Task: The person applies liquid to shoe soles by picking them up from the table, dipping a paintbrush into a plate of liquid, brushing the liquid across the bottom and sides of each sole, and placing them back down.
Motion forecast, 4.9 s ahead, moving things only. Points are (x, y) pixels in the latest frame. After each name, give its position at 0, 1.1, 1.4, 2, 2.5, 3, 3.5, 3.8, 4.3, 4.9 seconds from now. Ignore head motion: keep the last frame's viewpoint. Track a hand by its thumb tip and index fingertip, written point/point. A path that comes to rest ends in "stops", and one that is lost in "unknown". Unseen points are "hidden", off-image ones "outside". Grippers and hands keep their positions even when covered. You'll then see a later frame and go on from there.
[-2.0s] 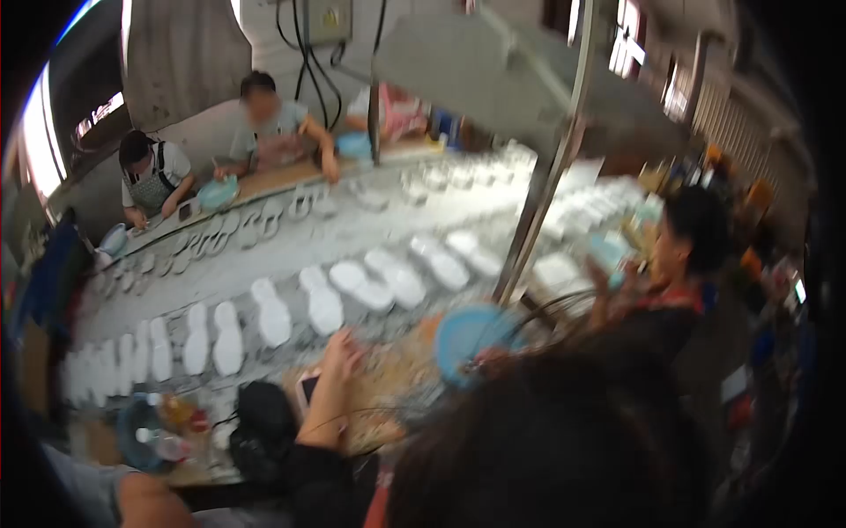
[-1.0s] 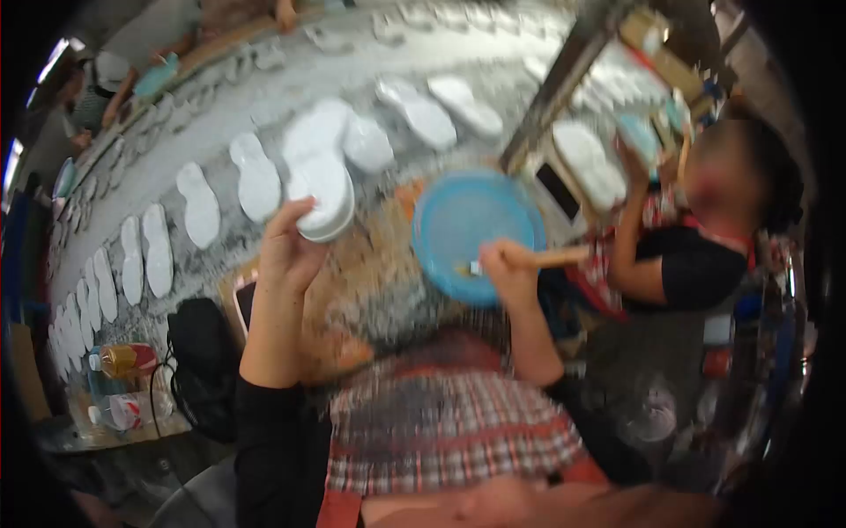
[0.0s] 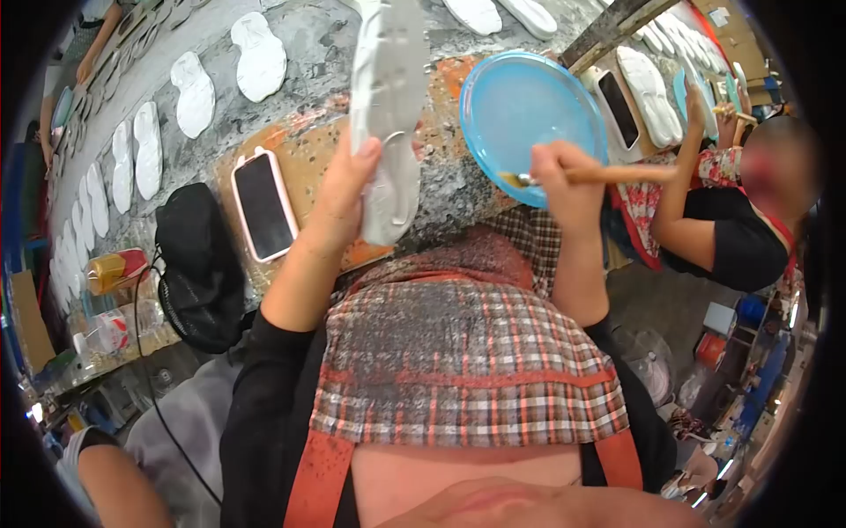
wooden-handled paintbrush: (588, 176) (646, 216) (617, 222) (621, 191) (624, 195) (625, 198) (620, 197) (623, 193) (610, 173) (598, 164)
stacked pair of white shoe soles: (387, 116) (471, 164) (477, 153) (413, 120) (413, 120) (413, 120) (413, 120) (413, 120) (417, 110) (401, 99)
left hand: (375, 139)/(392, 102) (497, 181)/(474, 100) (496, 170)/(475, 92) unknown
right hand: (535, 151)/(537, 170) (575, 129)/(583, 115) (561, 144)/(574, 133) (573, 152)/(578, 146) unknown

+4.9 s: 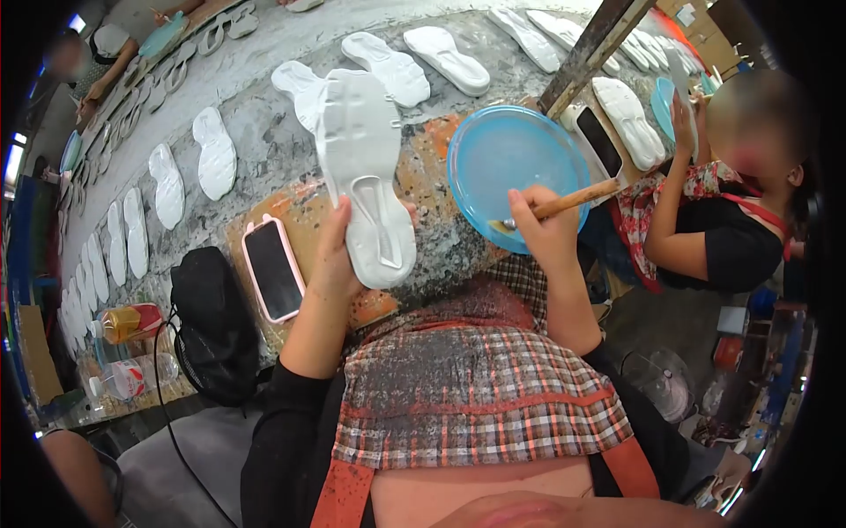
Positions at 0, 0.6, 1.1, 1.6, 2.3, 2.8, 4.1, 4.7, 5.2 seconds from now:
wooden-handled paintbrush: (555, 206) (563, 236) (563, 272) (579, 245) (585, 212) (552, 267) (622, 189) (600, 200) (597, 204)
stacked pair of white shoe soles: (365, 178) (397, 170) (369, 159) (369, 163) (422, 171) (393, 153) (455, 185) (347, 174) (396, 210)
left hand: (338, 195)/(391, 187) (348, 181)/(424, 158) (295, 183)/(408, 122) (292, 187)/(390, 131) (374, 198)/(433, 174) (372, 182)/(403, 157) (427, 135)/(511, 150) (397, 178)/(353, 131) (384, 192)/(368, 168)
right hand: (511, 196)/(520, 216) (502, 249)/(497, 225) (495, 280)/(496, 263) (522, 254)/(525, 235) (521, 188)/(528, 186) (473, 247)/(487, 227) (548, 163)/(556, 144) (554, 184)/(555, 185) (554, 182)/(556, 193)

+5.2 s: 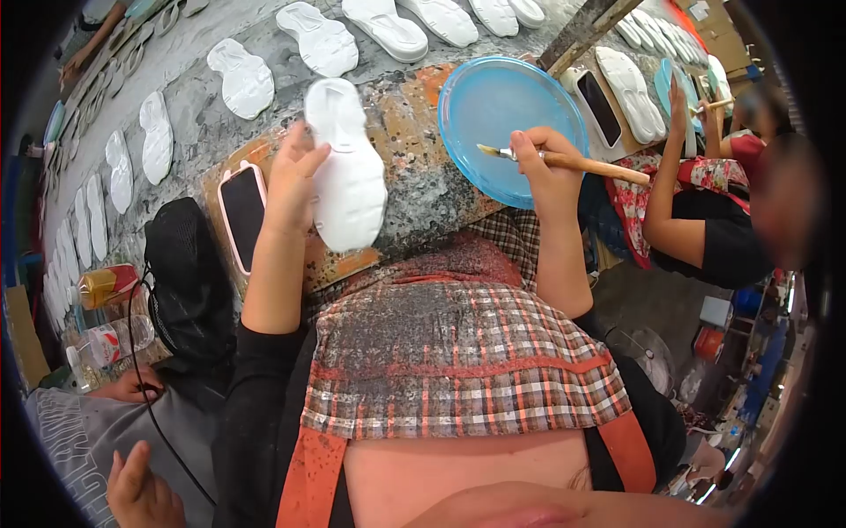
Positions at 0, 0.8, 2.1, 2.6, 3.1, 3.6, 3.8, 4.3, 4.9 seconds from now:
wooden-handled paintbrush: (563, 161) (563, 165) (559, 164) (560, 165) (554, 154) (555, 167) (543, 142) (490, 242) (584, 130)
stacked pair of white shoe soles: (345, 165) (312, 157) (312, 157) (324, 152) (298, 157) (364, 165) (378, 167) (394, 141) (391, 151)
right hand: (513, 135)/(516, 147) (519, 139)/(520, 150) (516, 140)/(516, 150) (513, 140)/(514, 150) (506, 138)/(514, 158) (494, 159)/(500, 138) (472, 135)/(472, 113) (402, 239)/(408, 206) (533, 102)/(533, 98)

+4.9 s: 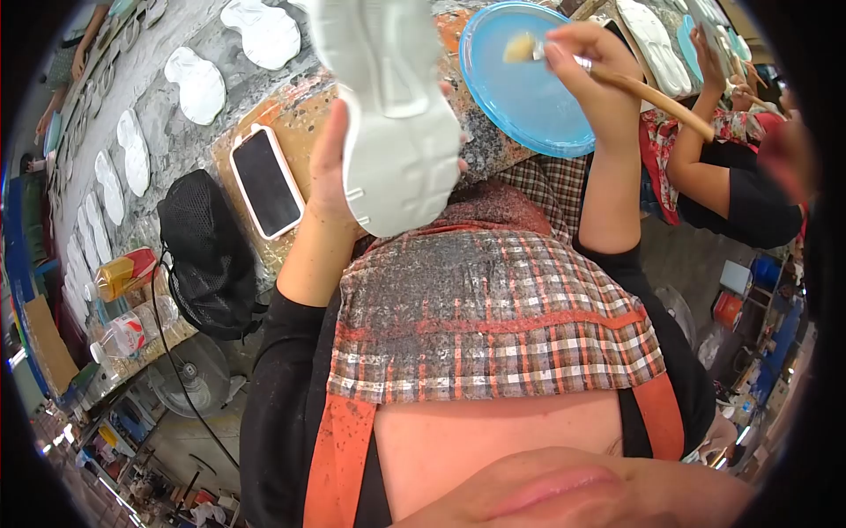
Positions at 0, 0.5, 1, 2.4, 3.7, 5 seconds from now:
wooden-handled paintbrush: (611, 78) (598, 110) (593, 165) (577, 61) (606, 75) (597, 95)
stacked pair of white shoe soles: (393, 106) (359, 74) (366, 49) (375, 66) (139, 103) (134, 145)
stacked pair of white shoe soles: (291, 15) (291, 15) (291, 15) (291, 15) (291, 15) (328, 108)
left hand: (325, 94)/(427, 72) (284, 81)/(388, 28) (290, 74)/(398, 3) (286, 49)/(371, 8) (117, 137)/(132, 83) (282, 106)/(341, 72)
right hand: (551, 45)/(550, 41) (542, 91)/(551, 109) (472, 143)/(484, 117) (536, 29)/(519, 53) (576, 46)/(564, 61) (541, 67)/(533, 71)

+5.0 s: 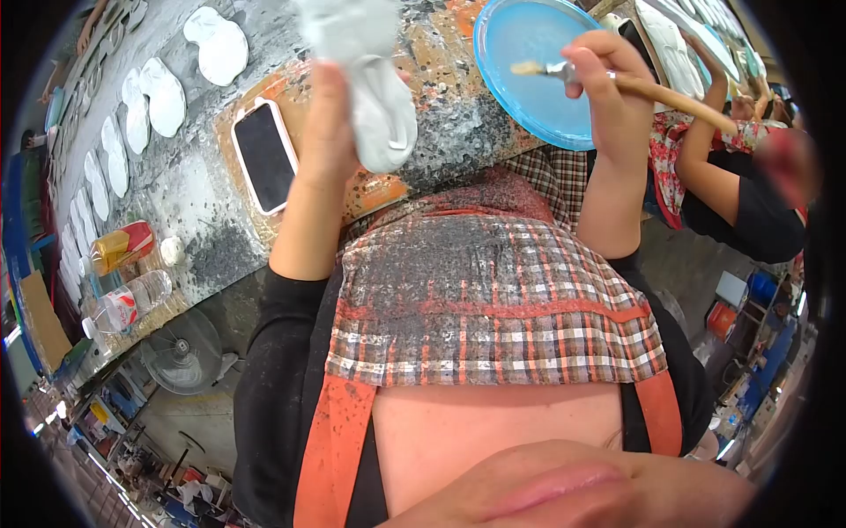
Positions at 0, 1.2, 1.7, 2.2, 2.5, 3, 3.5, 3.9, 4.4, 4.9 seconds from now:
wooden-handled paintbrush: (624, 83) (610, 125) (609, 126) (607, 146) (435, 26) (395, 32) stops
stacked pair of white shoe soles: (364, 73) (360, 97) stops
left hand: (318, 66)/(374, 44) (101, 397)/(84, 377) (171, 399)/(132, 384) (160, 395)/(116, 373) (149, 400)/(104, 381) (171, 444)/(125, 430) (176, 468)/(119, 447) (190, 467)/(126, 442) (187, 439)/(110, 390) (191, 441)/(101, 380)
right hand: (575, 52)/(566, 56) (562, 94)/(564, 100) (560, 97)/(562, 106) (544, 127)/(553, 132) (428, 20)/(422, 12) outside unknown

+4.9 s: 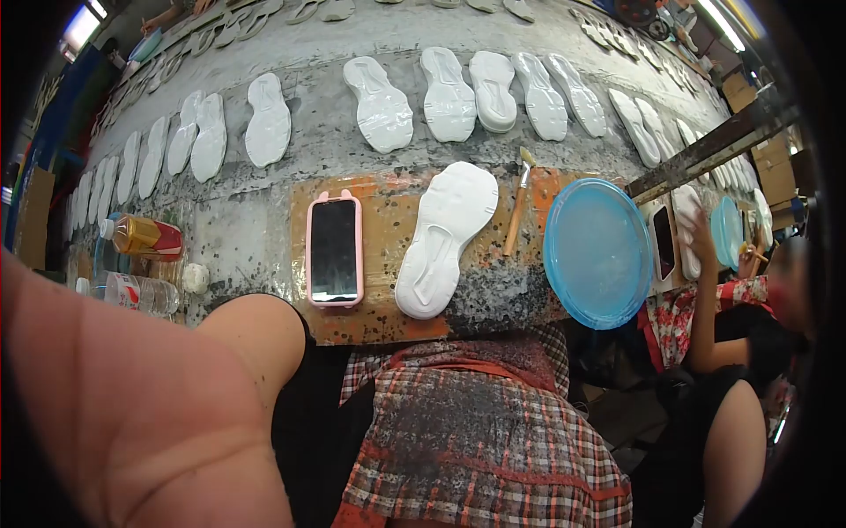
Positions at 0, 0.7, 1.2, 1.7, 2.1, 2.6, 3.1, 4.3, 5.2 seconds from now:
wooden-handled paintbrush: (518, 202) (518, 202) (531, 214) (639, 230) (649, 270) (638, 279) (676, 266) (634, 268) (614, 327)
stacked pair of white shoe soles: (444, 239) (444, 239) (459, 237) (461, 223) (454, 198) (467, 199) (539, 209) (471, 194) (436, 153)
left hand: outside/(139, 447) outside/(182, 472) (456, 279)/(438, 221) (452, 255)/(449, 215) (426, 231)/(472, 209) (456, 222)/(457, 182) (521, 282)/(536, 219) (429, 171)/(496, 186) (379, 176)/(509, 145)
right hand: (685, 224)/(683, 206) (748, 346)/(742, 309) (532, 202)/(525, 199) (607, 207)/(599, 200) (613, 243)/(608, 249) (589, 264)/(592, 286) (613, 259)/(637, 235) (597, 257)/(600, 276) (533, 330)/(548, 310)

